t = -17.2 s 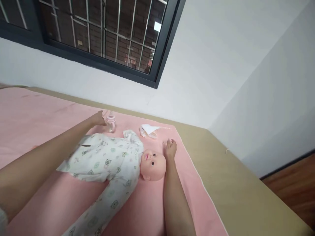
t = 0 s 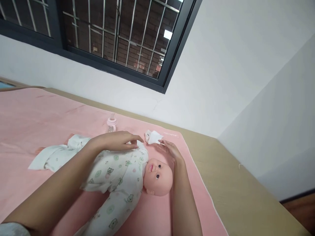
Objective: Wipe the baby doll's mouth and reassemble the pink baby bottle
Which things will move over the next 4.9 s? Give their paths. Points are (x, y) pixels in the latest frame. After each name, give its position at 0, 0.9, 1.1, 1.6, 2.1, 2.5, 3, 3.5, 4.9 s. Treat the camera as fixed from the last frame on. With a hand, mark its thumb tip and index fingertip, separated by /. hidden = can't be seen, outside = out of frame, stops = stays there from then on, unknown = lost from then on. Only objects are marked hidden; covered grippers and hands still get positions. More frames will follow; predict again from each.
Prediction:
white wipe: (155, 137) (150, 145) (147, 147) (140, 154) (145, 157) (147, 158) (146, 160) (146, 166) (150, 164)
left hand: (136, 146)/(143, 144) (148, 149)/(151, 136) (147, 150)/(143, 146) (150, 151)/(148, 151) (144, 154)/(147, 159) (140, 156)/(152, 161) (137, 156)/(148, 164) (134, 162)/(147, 172) (141, 160)/(154, 167)
right hand: (163, 141)/(160, 141) (159, 142)/(150, 135) (156, 142)/(150, 134) (146, 145)/(150, 126) (159, 145)/(158, 141) (161, 147)/(159, 144) stops

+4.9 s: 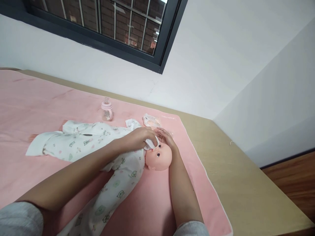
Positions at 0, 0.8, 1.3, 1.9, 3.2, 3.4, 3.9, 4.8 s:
white wipe: (151, 144) (148, 148) (146, 138) (146, 142) (149, 140) (150, 143) (149, 146) (144, 150)
left hand: (142, 141)/(155, 146) (141, 146)/(153, 154) (136, 135)/(150, 140) (137, 139)/(149, 145) (145, 141)/(155, 143) (149, 147)/(156, 146) (141, 144)/(155, 150) (135, 144)/(151, 156)

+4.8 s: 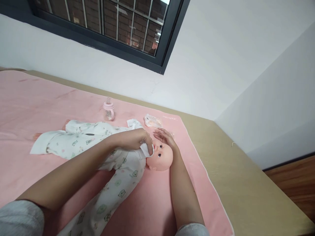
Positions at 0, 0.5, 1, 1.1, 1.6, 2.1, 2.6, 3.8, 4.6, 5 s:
white wipe: (146, 150) (148, 141) (146, 143) (146, 146) (149, 142) (148, 148) (151, 144) (133, 132) (152, 113) (151, 119)
left hand: (137, 144)/(152, 156) (138, 138)/(153, 144) (137, 140)/(151, 148) (136, 142)/(151, 150) (145, 142)/(155, 146) (142, 146)/(154, 153) (137, 143)/(144, 154) (113, 106)/(118, 103) (94, 99)/(102, 99) (94, 99)/(102, 98)
right hand: (160, 131)/(159, 128) (160, 131)/(159, 128) (160, 131)/(159, 128) (160, 131)/(159, 128) (160, 131)/(158, 128) (160, 132)/(158, 129) (165, 126)/(163, 123) (142, 124)/(143, 123) (159, 111)/(158, 109) (160, 117)/(161, 116)

